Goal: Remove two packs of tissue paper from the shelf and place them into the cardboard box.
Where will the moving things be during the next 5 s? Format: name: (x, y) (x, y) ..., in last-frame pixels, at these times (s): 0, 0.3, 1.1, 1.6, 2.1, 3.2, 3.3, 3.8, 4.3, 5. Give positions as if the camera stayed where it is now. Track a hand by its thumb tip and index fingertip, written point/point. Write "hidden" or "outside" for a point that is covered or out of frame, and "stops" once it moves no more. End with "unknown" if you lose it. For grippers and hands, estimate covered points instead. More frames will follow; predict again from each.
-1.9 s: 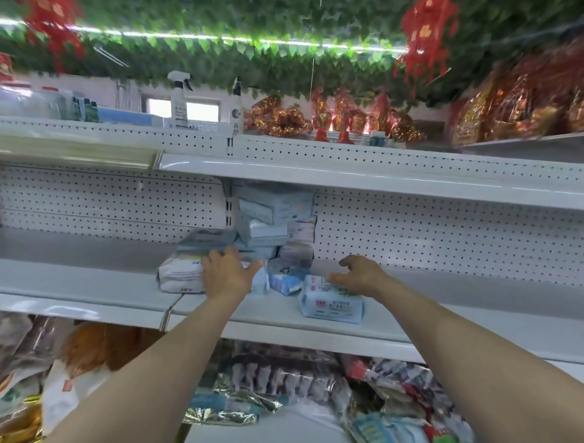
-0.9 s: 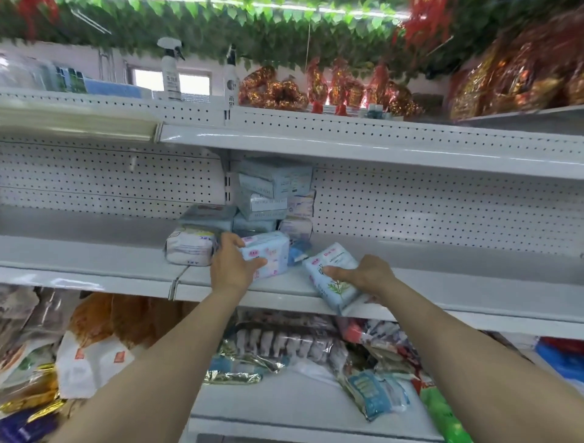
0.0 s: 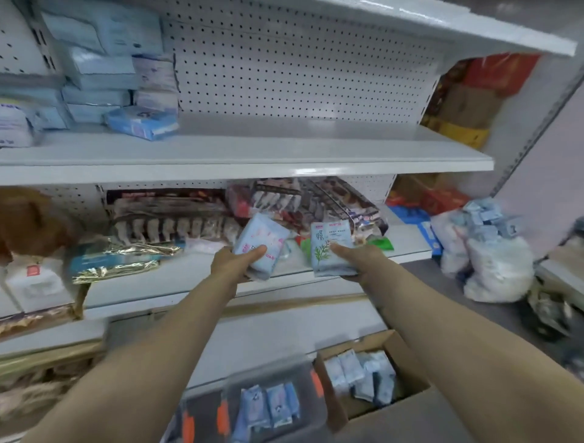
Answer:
small light blue tissue pack with pink print: (262, 244) (333, 269) (361, 347) (352, 370) (339, 366) (361, 348) (361, 348) hidden hidden hidden
small light blue tissue pack with green plant print: (332, 247) (385, 263) (393, 337) (378, 358) (368, 358) (389, 337) (389, 337) hidden hidden hidden
left hand: (265, 248)/(253, 251) (334, 275)/(329, 275) (369, 346)/(361, 354) (357, 370)/(352, 377) (342, 368)/(337, 375) (363, 316)/(346, 309) (366, 304)/(348, 293) (386, 191)/(362, 172) (276, 136)/(236, 113) (90, 98)/(60, 106)
right hand: (327, 245)/(338, 252) (383, 266)/(381, 273) (394, 340)/(395, 346) (379, 357)/(381, 367) (371, 360)/(374, 365) (390, 311)/(392, 301) (395, 299)/(395, 285) (429, 199)/(422, 172) (340, 137)/(338, 95) (157, 88)/(182, 89)

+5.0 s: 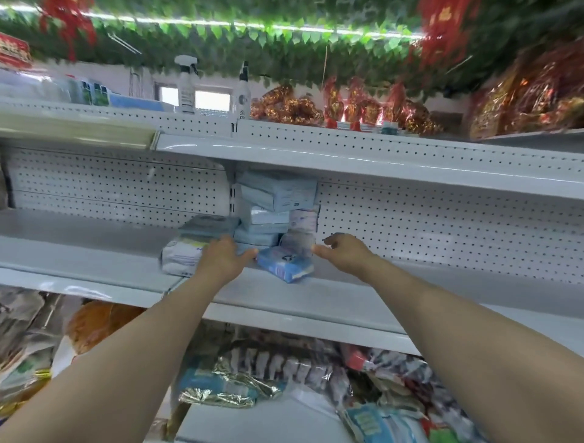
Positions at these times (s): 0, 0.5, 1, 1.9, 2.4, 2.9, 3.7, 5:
large blue tissue pack with cartoon girl: (278, 190) (275, 189) (279, 191) (293, 202) (296, 220) (289, 227) (282, 236) outside
large blue tissue pack with cartoon girl: (209, 227) (209, 227) (213, 230) (211, 232) (206, 230) (202, 233) (132, 231) outside
large white ABC tissue pack: (183, 257) (183, 257) (183, 257) (191, 262) (206, 265) stops
left hand: (255, 247)/(232, 249) (209, 229)/(176, 235) (202, 219)/(176, 234) (191, 230)/(183, 234) (196, 239)/(197, 244) (181, 242)/(187, 243) (116, 247)/(121, 252) outside
right hand: (310, 245)/(327, 242) (267, 179)/(283, 193) (271, 191)/(276, 187) (283, 209)/(299, 214) (289, 232)/(303, 228) (285, 242)/(298, 235) (283, 251)/(291, 243) outside

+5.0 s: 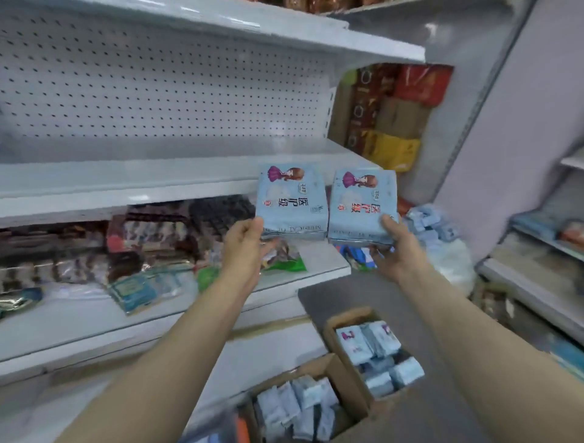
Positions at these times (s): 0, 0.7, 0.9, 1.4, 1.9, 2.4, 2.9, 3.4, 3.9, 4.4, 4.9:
large blue tissue pack with cartoon girl: (363, 206) (447, 275) (442, 277) (410, 307) (382, 321) (380, 333) (385, 323) (429, 291) hidden hidden hidden
large blue tissue pack with cartoon girl: (292, 201) (397, 258) (399, 266) (375, 305) (357, 324) (357, 337) (365, 323) (410, 299) hidden hidden hidden
left hand: (260, 222)/(266, 229) (371, 267)/(379, 272) (378, 276)/(381, 281) (367, 312)/(367, 321) (353, 334)/(352, 338) (356, 347)/(358, 351) (363, 325)/(365, 332) (381, 259)/(365, 251) (353, 171)/(337, 142) (196, 167)/(134, 125) outside
right hand: (381, 220)/(382, 216) (459, 282)/(457, 291) (454, 284)/(450, 288) (423, 302)/(417, 313) (394, 321)/(391, 324) (394, 336)/(391, 333) (392, 323)/(394, 323) (402, 260)/(392, 245) (398, 171)/(384, 142) (284, 183)/(264, 128) (73, 155)/(82, 125)

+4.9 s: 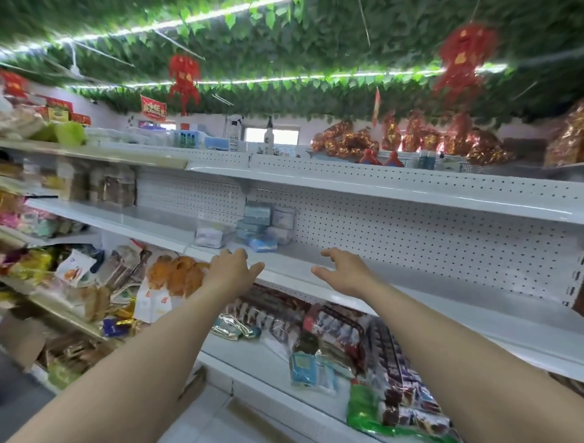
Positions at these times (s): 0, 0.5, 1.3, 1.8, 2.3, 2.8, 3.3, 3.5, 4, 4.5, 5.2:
large blue tissue pack with cartoon girl and arched label: (258, 214) (258, 214) (258, 214) (256, 213) (267, 215) (280, 222) (280, 223) (279, 222) (281, 222) (281, 222) (320, 242)
large blue tissue pack with cartoon girl: (251, 230) (251, 230) (251, 230) (251, 230) (250, 228) (254, 227) (249, 224) (253, 224) (251, 224) (246, 219) (276, 229)
left hand: (262, 262)/(243, 257) (235, 228)/(222, 226) (242, 210)/(234, 219) (245, 207)/(238, 220) (249, 216)/(240, 225) (249, 221)/(244, 228) (243, 224)/(243, 232) (244, 227)/(247, 230) (244, 215)/(244, 220) (243, 215)/(242, 219) (269, 226)/(270, 228)
right hand: (311, 267)/(322, 251) (277, 232)/(287, 226) (259, 212)/(269, 226) (249, 202)/(257, 213) (259, 211)/(271, 215) (269, 220)/(281, 225) (269, 225)/(278, 227) (269, 226)/(275, 226) (268, 225)/(278, 227) (268, 226)/(275, 228) (306, 247)/(312, 251)

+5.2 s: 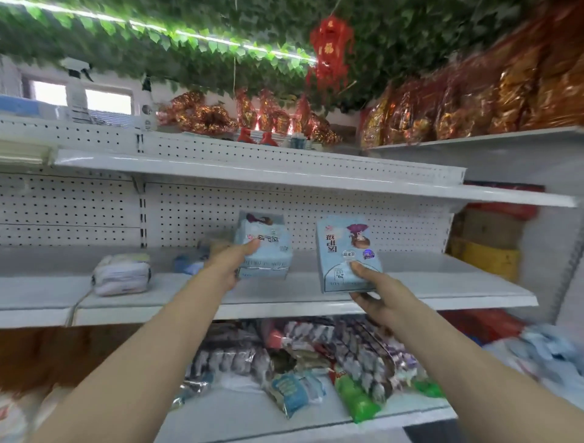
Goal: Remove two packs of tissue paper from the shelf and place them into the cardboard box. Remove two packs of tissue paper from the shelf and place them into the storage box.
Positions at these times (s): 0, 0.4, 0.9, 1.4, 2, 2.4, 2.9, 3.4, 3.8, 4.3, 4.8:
large blue tissue pack with cartoon girl and arched label: (349, 254) outside outside outside outside outside outside outside outside outside hidden
large blue tissue pack with cartoon girl: (265, 246) (451, 326) outside outside outside outside outside outside outside outside hidden
left hand: (261, 244)/(255, 246) (436, 326)/(424, 330) (577, 399)/(565, 399) outside outside outside outside outside outside (552, 393)/(519, 383) (563, 296)/(533, 276)
right hand: (349, 266)/(354, 269) (573, 369)/(568, 365) outside outside outside outside outside outside outside (577, 394)/(562, 382) outside/(570, 273)

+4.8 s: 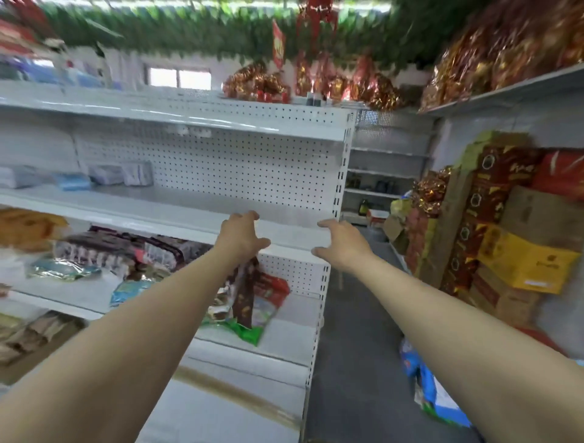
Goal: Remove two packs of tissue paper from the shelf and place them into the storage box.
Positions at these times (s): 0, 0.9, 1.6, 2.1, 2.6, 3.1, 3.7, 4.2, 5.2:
small white tissue pack with yellow mark: (107, 174) (107, 174) (107, 174) (107, 174) (104, 172) (117, 176) (96, 161) (16, 217) outside
small white tissue pack with blue stripe: (138, 174) (138, 174) (138, 174) (138, 174) (138, 174) (138, 175) (119, 180) (49, 233) outside
left hand: (268, 240)/(254, 216) (47, 206)/(34, 196) (45, 177)/(29, 171) (65, 169)/(59, 164) (97, 163)/(91, 168) (112, 170)/(104, 167) (87, 149)/(88, 163) outside/(13, 217) outside
right hand: (311, 249)/(320, 223) (97, 208)/(130, 189) (93, 174)/(112, 158) (103, 174)/(125, 163) (112, 166)/(130, 162) (125, 176)/(141, 161) (103, 168)/(125, 176) (26, 221)/(56, 233) outside

